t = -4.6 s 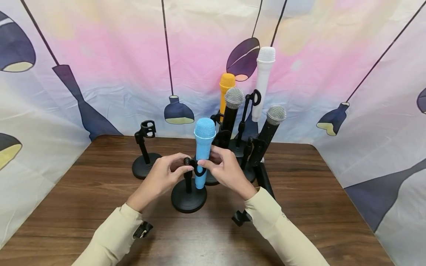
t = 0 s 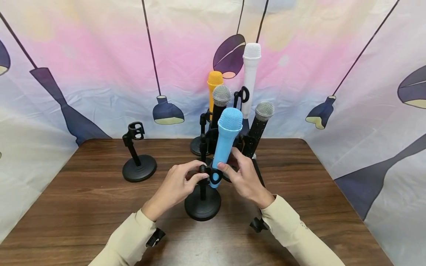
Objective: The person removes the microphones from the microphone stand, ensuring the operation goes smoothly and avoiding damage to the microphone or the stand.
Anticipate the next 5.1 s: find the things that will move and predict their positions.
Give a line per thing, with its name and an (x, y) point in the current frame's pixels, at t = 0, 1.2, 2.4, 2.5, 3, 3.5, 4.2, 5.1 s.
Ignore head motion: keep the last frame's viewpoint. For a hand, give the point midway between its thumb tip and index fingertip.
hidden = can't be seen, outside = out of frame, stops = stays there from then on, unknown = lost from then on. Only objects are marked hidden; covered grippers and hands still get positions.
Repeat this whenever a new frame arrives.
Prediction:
light blue microphone: (224, 146) (225, 139) (228, 134) (228, 134) (232, 132) (235, 128) (250, 123) (262, 140)
black microphone stand with ring clip: (203, 191) (203, 192) (202, 192) (203, 193) (202, 192) (202, 192) (202, 192) (183, 193)
left hand: (203, 173) (204, 173) (203, 173) (203, 173) (203, 172) (203, 172) (202, 173) (180, 176)
right hand: (214, 155) (213, 160) (214, 157) (214, 157) (217, 154) (218, 150) (231, 146) (251, 158)

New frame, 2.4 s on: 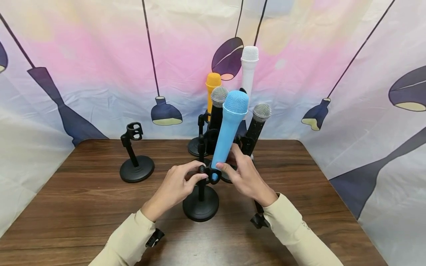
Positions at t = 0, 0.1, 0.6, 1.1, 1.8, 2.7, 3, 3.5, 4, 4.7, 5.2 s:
light blue microphone: (226, 134) (227, 135) (230, 132) (233, 129) (248, 124) (260, 140) (266, 141) (271, 146) (273, 153) (273, 163) (270, 171)
black microphone stand with ring clip: (201, 192) (201, 192) (201, 192) (201, 192) (201, 192) (182, 193) (173, 193) (157, 193) (143, 194) (129, 193) (122, 192)
left hand: (202, 173) (202, 173) (202, 172) (202, 172) (201, 173) (179, 176) (167, 175) (149, 174) (133, 174) (115, 172) (107, 171)
right hand: (213, 157) (213, 157) (215, 154) (216, 150) (230, 146) (249, 158) (255, 159) (262, 162) (265, 167) (267, 174) (267, 181)

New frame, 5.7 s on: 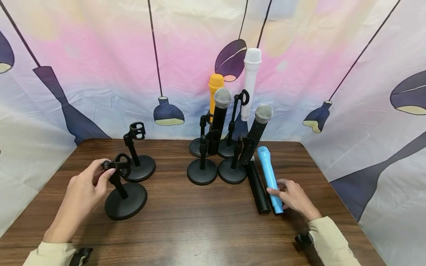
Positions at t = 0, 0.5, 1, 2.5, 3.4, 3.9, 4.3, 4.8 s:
light blue microphone: (270, 179) (268, 182) (268, 183) (264, 166) stops
black microphone with silver mesh head: (218, 121) (218, 121) (218, 121) (218, 121) (218, 121) (218, 124) (217, 129) (216, 135)
black microphone stand with ring clip: (202, 160) (202, 160) (202, 160) (202, 160) (202, 159) (202, 162) (200, 167) (199, 173)
left hand: (105, 167) (101, 165) (102, 159) (192, 141) (202, 145) (202, 150) (199, 155) (197, 160)
right hand: (266, 186) (264, 189) (264, 189) (260, 175) (243, 171) (233, 163) (223, 154) (210, 144)

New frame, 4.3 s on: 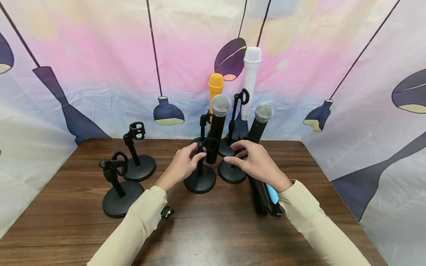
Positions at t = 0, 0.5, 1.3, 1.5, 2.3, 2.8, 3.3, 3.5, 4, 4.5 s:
black microphone with silver mesh head: (216, 129) (215, 135) (215, 138) (214, 140) (215, 139) (215, 137) (215, 135) (216, 132) stops
black microphone stand with ring clip: (200, 167) (198, 173) (197, 177) stops
right hand: (223, 153) (210, 143) (205, 146) stops

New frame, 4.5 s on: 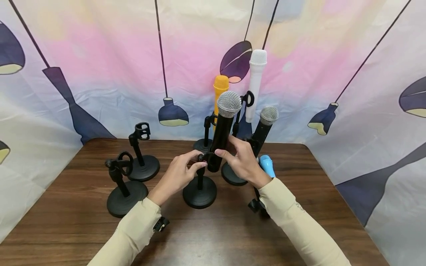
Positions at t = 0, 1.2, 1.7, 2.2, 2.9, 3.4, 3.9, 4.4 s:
black microphone with silver mesh head: (222, 131) (223, 125) (223, 124) (223, 122) (226, 118) (231, 112) (234, 109) (239, 103)
right hand: (211, 145) (212, 142) (211, 141) (211, 140) (212, 141) (216, 135) (217, 133) (222, 125)

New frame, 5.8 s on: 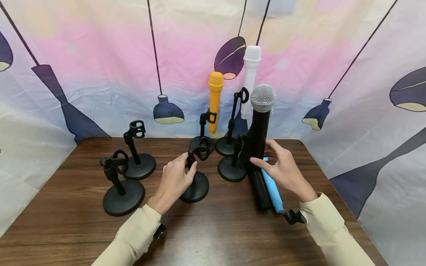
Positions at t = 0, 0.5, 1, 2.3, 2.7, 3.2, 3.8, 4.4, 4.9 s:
black microphone with silver mesh head: (259, 129) (274, 136) (285, 142) (285, 166) (282, 174) (280, 177) (278, 174) stops
black microphone stand with ring clip: (192, 174) (186, 168) (180, 163) (172, 151) stops
left hand: (189, 161) (182, 156) (176, 149) (168, 140) (167, 138) (166, 137) (164, 149) (186, 171) (193, 175)
right hand: (249, 150) (262, 158) (272, 163) (282, 180) (280, 186) (279, 188) (280, 181) (239, 173) (204, 136)

